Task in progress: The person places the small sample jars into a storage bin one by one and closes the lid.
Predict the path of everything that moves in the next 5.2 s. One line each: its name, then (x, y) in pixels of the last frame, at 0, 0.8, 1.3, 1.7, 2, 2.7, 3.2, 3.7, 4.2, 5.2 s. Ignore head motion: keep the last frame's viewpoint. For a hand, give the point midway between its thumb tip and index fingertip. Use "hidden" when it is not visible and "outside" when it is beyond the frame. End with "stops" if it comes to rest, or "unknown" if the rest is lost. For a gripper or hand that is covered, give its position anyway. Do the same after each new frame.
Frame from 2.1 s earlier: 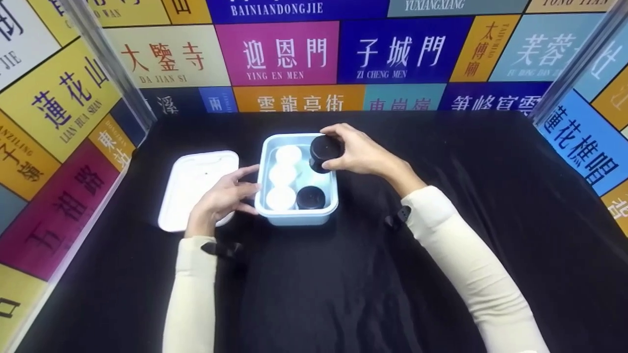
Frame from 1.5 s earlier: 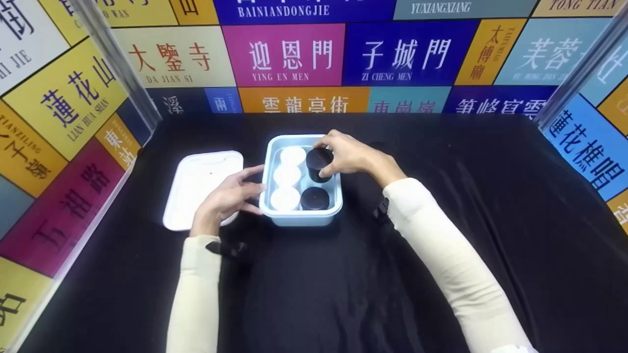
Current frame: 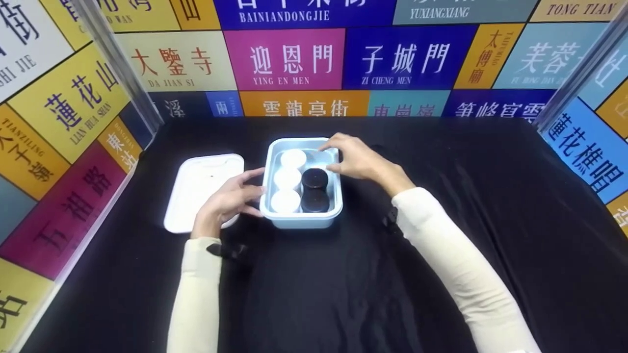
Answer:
small black jar: hidden (375, 157) (377, 159) (376, 159) (376, 159) (367, 139) (346, 131) (328, 137) (318, 145) (313, 156)
right hand: (329, 156) (372, 148) (385, 151) (386, 151) (383, 154) (370, 132) (348, 121) (329, 128) (323, 138) (322, 152)

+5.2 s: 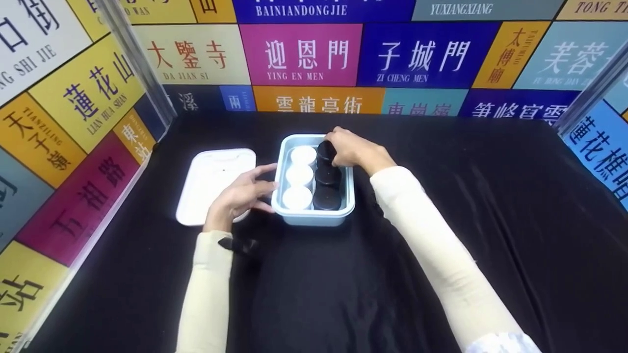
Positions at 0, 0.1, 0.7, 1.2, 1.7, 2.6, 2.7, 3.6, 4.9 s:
white plastic bin lid: (216, 185) (216, 185) (216, 185) (216, 185) (216, 185) (219, 188) (217, 190) (218, 139) (286, 127)
left hand: (285, 171) (285, 171) (285, 172) (275, 169) (220, 166) (192, 184) (190, 188) (187, 153) (248, 134)
right hand: (335, 149) (336, 149) (337, 152) (327, 146) (287, 142) (257, 193) (255, 198) (275, 148) (354, 116)

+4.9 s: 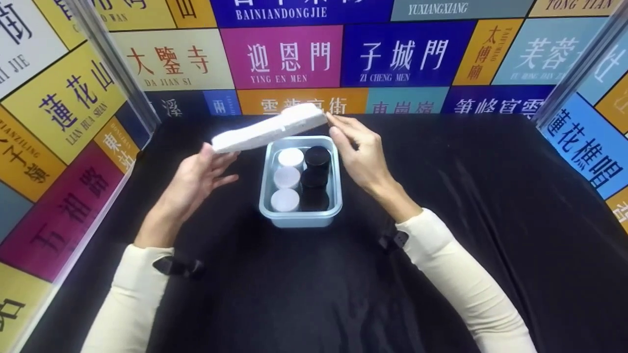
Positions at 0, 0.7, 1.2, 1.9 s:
white plastic bin lid: (269, 130) (299, 159) (302, 171) (300, 175)
left hand: (231, 139) (262, 167) (271, 181) (271, 187)
right hand: (336, 117) (346, 160) (344, 174) (343, 184)

